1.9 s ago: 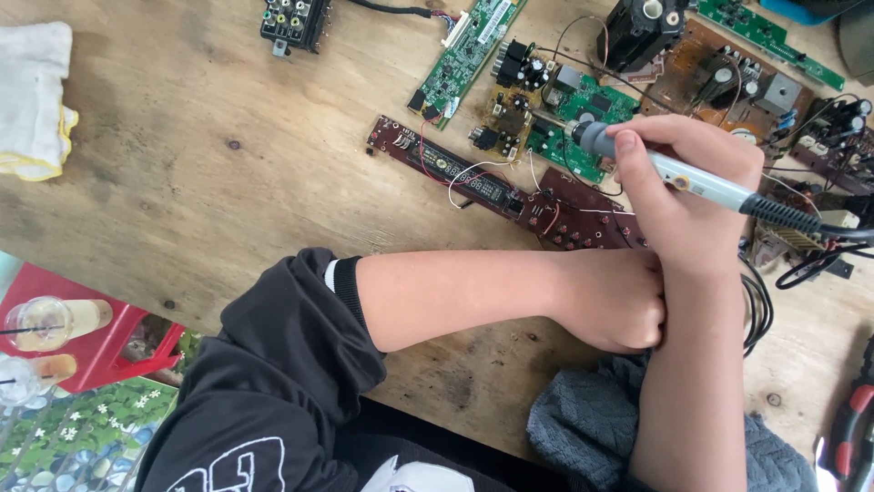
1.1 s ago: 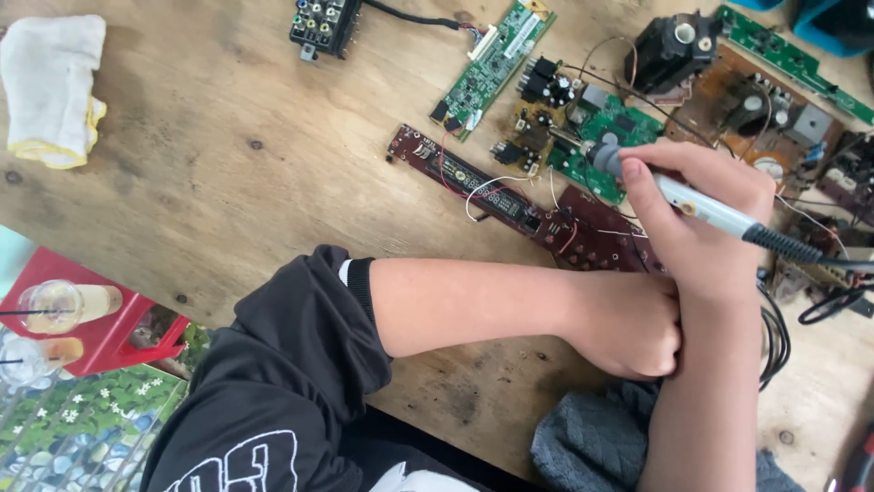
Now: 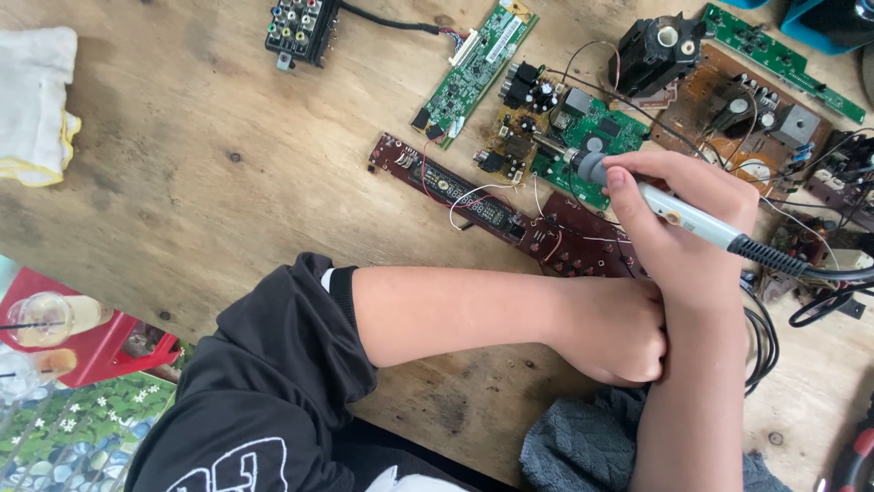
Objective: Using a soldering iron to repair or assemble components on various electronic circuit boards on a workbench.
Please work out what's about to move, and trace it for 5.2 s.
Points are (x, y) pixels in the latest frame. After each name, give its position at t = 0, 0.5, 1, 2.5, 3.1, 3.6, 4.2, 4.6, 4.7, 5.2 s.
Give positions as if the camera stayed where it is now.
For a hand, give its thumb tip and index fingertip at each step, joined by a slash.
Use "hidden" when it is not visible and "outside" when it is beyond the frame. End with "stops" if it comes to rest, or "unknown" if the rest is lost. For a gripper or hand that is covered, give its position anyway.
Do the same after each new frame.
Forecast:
grey and white soldering iron: (675, 212) (676, 212) (676, 213) (677, 212) (677, 212) (676, 212) (674, 212) (673, 217) (679, 216) (724, 239)
right hand: (616, 167)/(609, 165) (614, 167)/(607, 167) (615, 167)/(608, 167) (616, 167)/(608, 166) (615, 166)/(608, 166) (615, 165)/(607, 165) (612, 167)/(603, 167) (614, 169)/(606, 172) (620, 168)/(612, 171) (658, 180)/(635, 187)

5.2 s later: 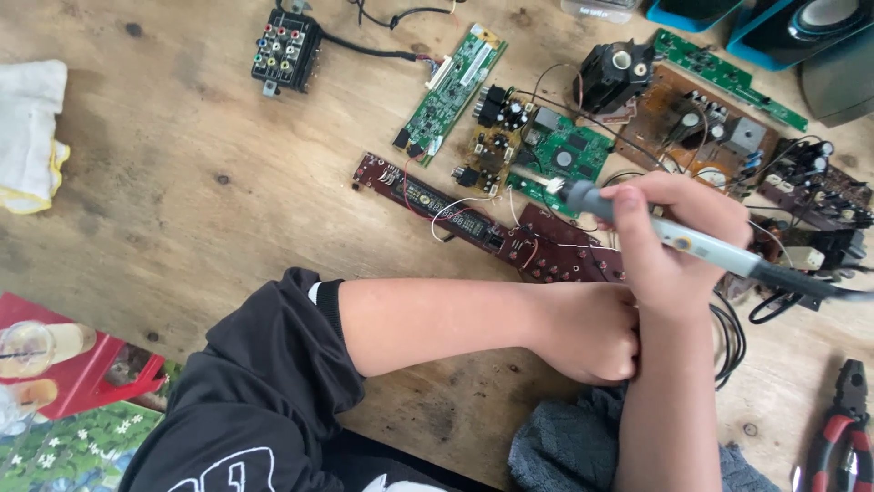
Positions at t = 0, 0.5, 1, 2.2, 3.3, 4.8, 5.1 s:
grey and white soldering iron: (683, 238) (645, 233) (639, 231) (642, 229) stops
left hand: (622, 353)/(615, 354) (639, 354)/(613, 350) (649, 357)/(610, 350) (642, 358)/(606, 352) (640, 363)/(607, 351) (645, 358)/(610, 350) (649, 351)/(606, 346)
right hand: (621, 186)/(602, 193) (594, 184)/(585, 205) (588, 180)/(580, 199) (596, 175)/(586, 197) (604, 176)/(600, 210) (604, 175)/(597, 205) (602, 173)/(597, 203)

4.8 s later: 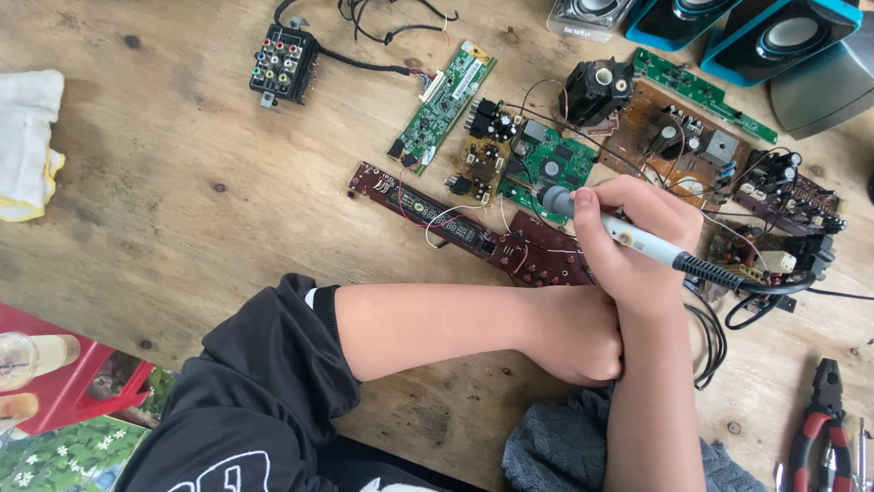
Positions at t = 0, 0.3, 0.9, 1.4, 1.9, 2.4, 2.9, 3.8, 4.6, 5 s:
grey and white soldering iron: (630, 235) (630, 235) (622, 217) (632, 225) (576, 221) (570, 231) (566, 235) (611, 244) (596, 241) (587, 242)
left hand: (630, 358)/(597, 352) (634, 351)/(593, 348) (572, 333)/(569, 316) (389, 116)/(412, 105) (378, 131)/(411, 137) (388, 135)/(414, 155) (394, 132)/(422, 145) (395, 136)/(419, 159) (405, 149)/(425, 175) (414, 156)/(433, 179)
right hand: (587, 183)/(581, 212) (586, 182)/(582, 210) (560, 187)/(563, 194) (565, 208)/(565, 197) (518, 182)/(515, 183) (537, 180)/(525, 201) (537, 184)/(520, 201) (592, 189)/(570, 202) (578, 185)/(566, 208) (573, 187)/(560, 208)

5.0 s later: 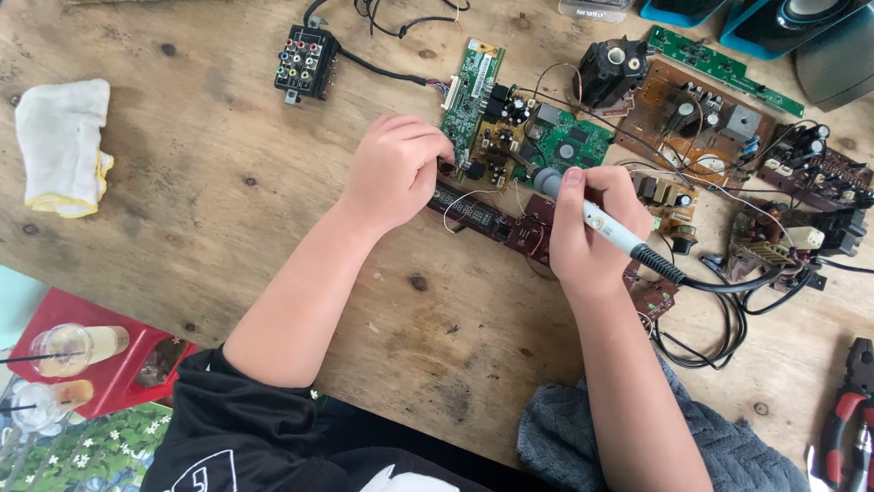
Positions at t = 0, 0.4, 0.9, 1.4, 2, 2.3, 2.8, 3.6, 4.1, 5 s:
grey and white soldering iron: (599, 221) (615, 221) (636, 228) (588, 236) (607, 228) (645, 223) (655, 224) (667, 225) (680, 225) (669, 208)
left hand: (427, 145)/(446, 166) (467, 165)/(471, 150) (466, 167)/(464, 159) (467, 166)/(466, 158) (472, 162)/(476, 156) (475, 164)/(477, 154) (476, 163)/(479, 149) (473, 165)/(476, 153) stops
right hand: (583, 167)/(572, 189) (596, 165)/(582, 191) (610, 171)/(593, 195) (557, 189)/(559, 211) (574, 184)/(573, 210) (614, 183)/(600, 210) (620, 186)/(604, 207) (632, 184)/(619, 219) (647, 181)/(638, 217) (635, 170)/(627, 207)

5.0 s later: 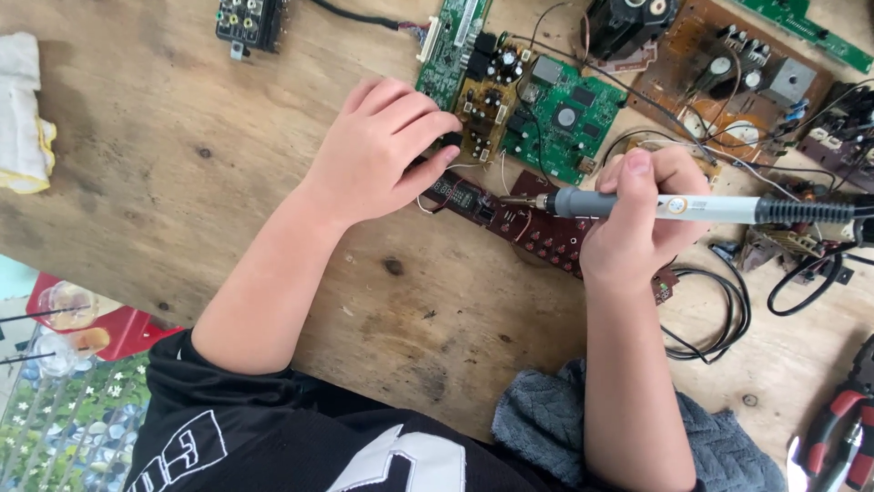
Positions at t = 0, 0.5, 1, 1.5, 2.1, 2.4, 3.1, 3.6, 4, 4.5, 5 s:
grey and white soldering iron: (676, 208) (680, 204) (665, 203) (666, 203) (666, 206) (673, 224) (665, 215) (657, 202) (656, 201) (658, 201) (717, 206)
right hand: (640, 159)/(627, 199) (646, 156)/(626, 191) (632, 155)/(617, 193) (630, 156)/(618, 194) (636, 159)/(620, 195) (667, 174)/(636, 185) (673, 165)/(635, 174) (655, 144)/(624, 157) (655, 142)/(625, 158) (656, 142)/(625, 154) (710, 142)/(670, 161)

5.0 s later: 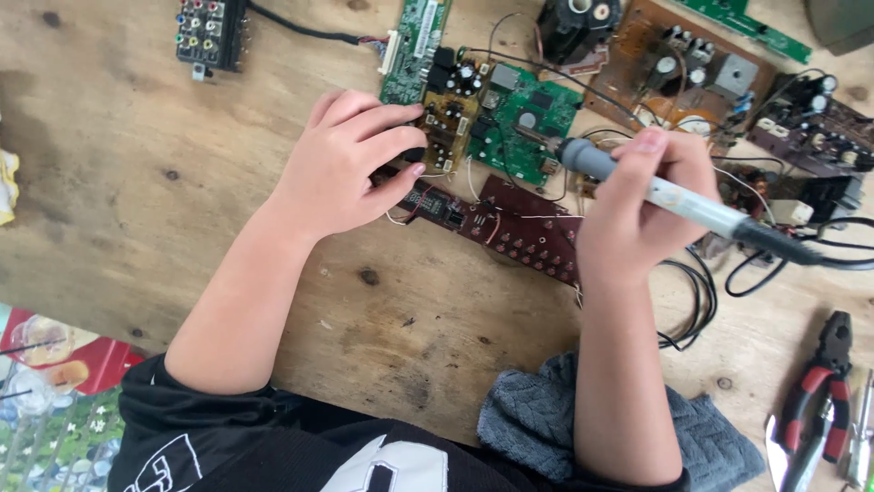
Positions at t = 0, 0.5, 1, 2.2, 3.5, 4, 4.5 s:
grey and white soldering iron: (671, 197) (767, 208) (831, 192) (866, 183) (873, 194) outside outside
right hand: (658, 137)/(624, 157) (776, 145)/(730, 189) (864, 134)/(800, 183) outside/(831, 181) outside/(835, 187) outside/(839, 187) outside/(843, 192)

